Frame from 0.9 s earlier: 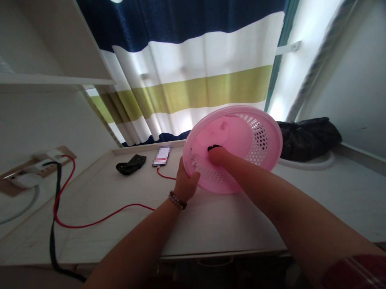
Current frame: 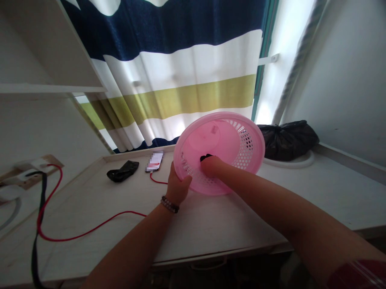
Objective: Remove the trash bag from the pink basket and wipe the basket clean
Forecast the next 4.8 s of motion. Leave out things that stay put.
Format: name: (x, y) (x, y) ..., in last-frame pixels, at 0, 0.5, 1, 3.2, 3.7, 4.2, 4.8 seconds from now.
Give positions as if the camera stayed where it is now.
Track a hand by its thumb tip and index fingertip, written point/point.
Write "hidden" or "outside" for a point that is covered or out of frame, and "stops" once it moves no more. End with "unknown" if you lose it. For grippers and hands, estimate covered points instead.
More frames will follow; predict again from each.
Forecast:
black wiping cloth: (205, 157) (205, 157) (205, 156) (210, 167) (209, 164) (209, 161) (208, 168)

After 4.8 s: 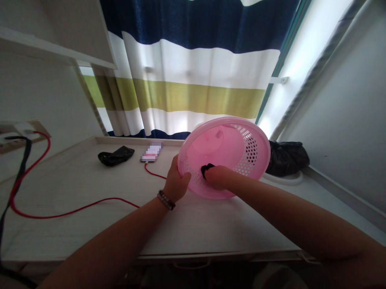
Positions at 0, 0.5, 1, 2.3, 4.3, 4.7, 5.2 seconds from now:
black wiping cloth: (206, 169) (204, 162) (203, 156) hidden (205, 168) (205, 156) (202, 156)
left hand: (188, 173)/(186, 154) (187, 173)/(187, 153) (192, 177)/(188, 154) (189, 176)/(187, 154) (196, 176)/(188, 153) (193, 176)/(189, 153) (189, 175)/(186, 153)

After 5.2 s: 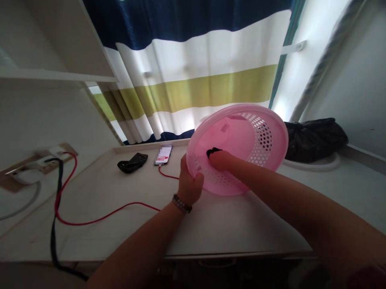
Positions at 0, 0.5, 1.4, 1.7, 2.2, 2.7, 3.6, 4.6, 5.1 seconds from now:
pink plastic basket: (236, 149) (236, 149) (236, 148) (236, 149) (236, 148) (236, 149) (218, 144) (233, 147) (243, 153)
black wiping cloth: (212, 152) (216, 161) (213, 156) (214, 159) (213, 148) (213, 159) (211, 145) (220, 161) (233, 165)
left hand: (199, 174)/(193, 152) (200, 175)/(193, 153) (200, 174)/(192, 153) (202, 175)/(194, 155) (201, 175)/(194, 153) (198, 176)/(191, 154) (193, 168)/(183, 148) (209, 177)/(194, 158) (234, 191)/(218, 172)
right hand: (212, 160)/(211, 158) (217, 170)/(213, 164) (213, 167)/(211, 160) (217, 170)/(213, 162) (210, 156)/(210, 153) (215, 170)/(211, 163) (207, 154)/(207, 151) (223, 169)/(218, 166) (239, 175)/(230, 171)

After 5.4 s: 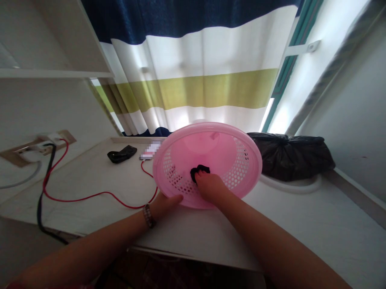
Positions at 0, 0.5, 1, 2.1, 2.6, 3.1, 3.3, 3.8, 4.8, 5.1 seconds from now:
black wiping cloth: (199, 171) (198, 170) (196, 157) (195, 156) (194, 164) (195, 164) (195, 164) (198, 157) stops
left hand: (183, 195)/(181, 178) (185, 194)/(185, 179) (180, 193)/(185, 180) (178, 191)/(184, 178) (179, 193)/(183, 177) (177, 193)/(177, 171) (177, 192)/(178, 172) (179, 193)/(183, 178) stops
right hand: (201, 182)/(196, 175) (201, 180)/(196, 173) (195, 163)/(195, 161) (195, 159)/(196, 157) (193, 172)/(194, 167) (193, 164)/(193, 161) (194, 172)/(194, 167) (195, 163)/(197, 161) (195, 160)/(197, 159) (192, 165)/(193, 162)

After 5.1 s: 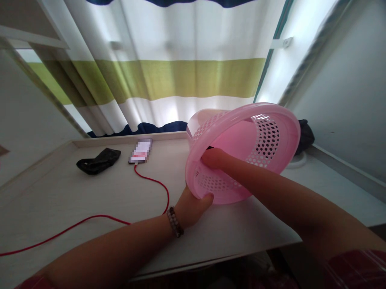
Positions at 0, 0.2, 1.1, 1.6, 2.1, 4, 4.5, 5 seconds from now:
black wiping cloth: (209, 148) (207, 159) (205, 154) (206, 157) hidden hidden hidden (211, 168)
left hand: (212, 193)/(210, 174) (212, 193)/(211, 177) (212, 194)/(205, 173) (210, 193)/(208, 176) (210, 192)/(207, 173) (208, 193)/(195, 164) stops
right hand: (204, 159)/(202, 156) (208, 169)/(204, 161) (204, 159)/(202, 156) (209, 166)/(203, 159) unknown

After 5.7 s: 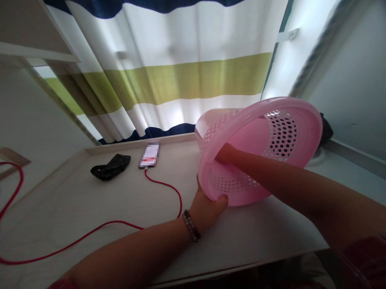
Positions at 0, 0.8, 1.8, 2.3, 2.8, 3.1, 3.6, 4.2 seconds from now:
pink plastic basket: (257, 150) (257, 147) (260, 145) stops
left hand: (226, 196)/(211, 169) (226, 195)/(223, 177) (228, 196)/(224, 179) (228, 196)/(226, 182) (231, 196)/(227, 179) (231, 197)/(227, 179) (232, 199)/(230, 181) (231, 199)/(230, 183)

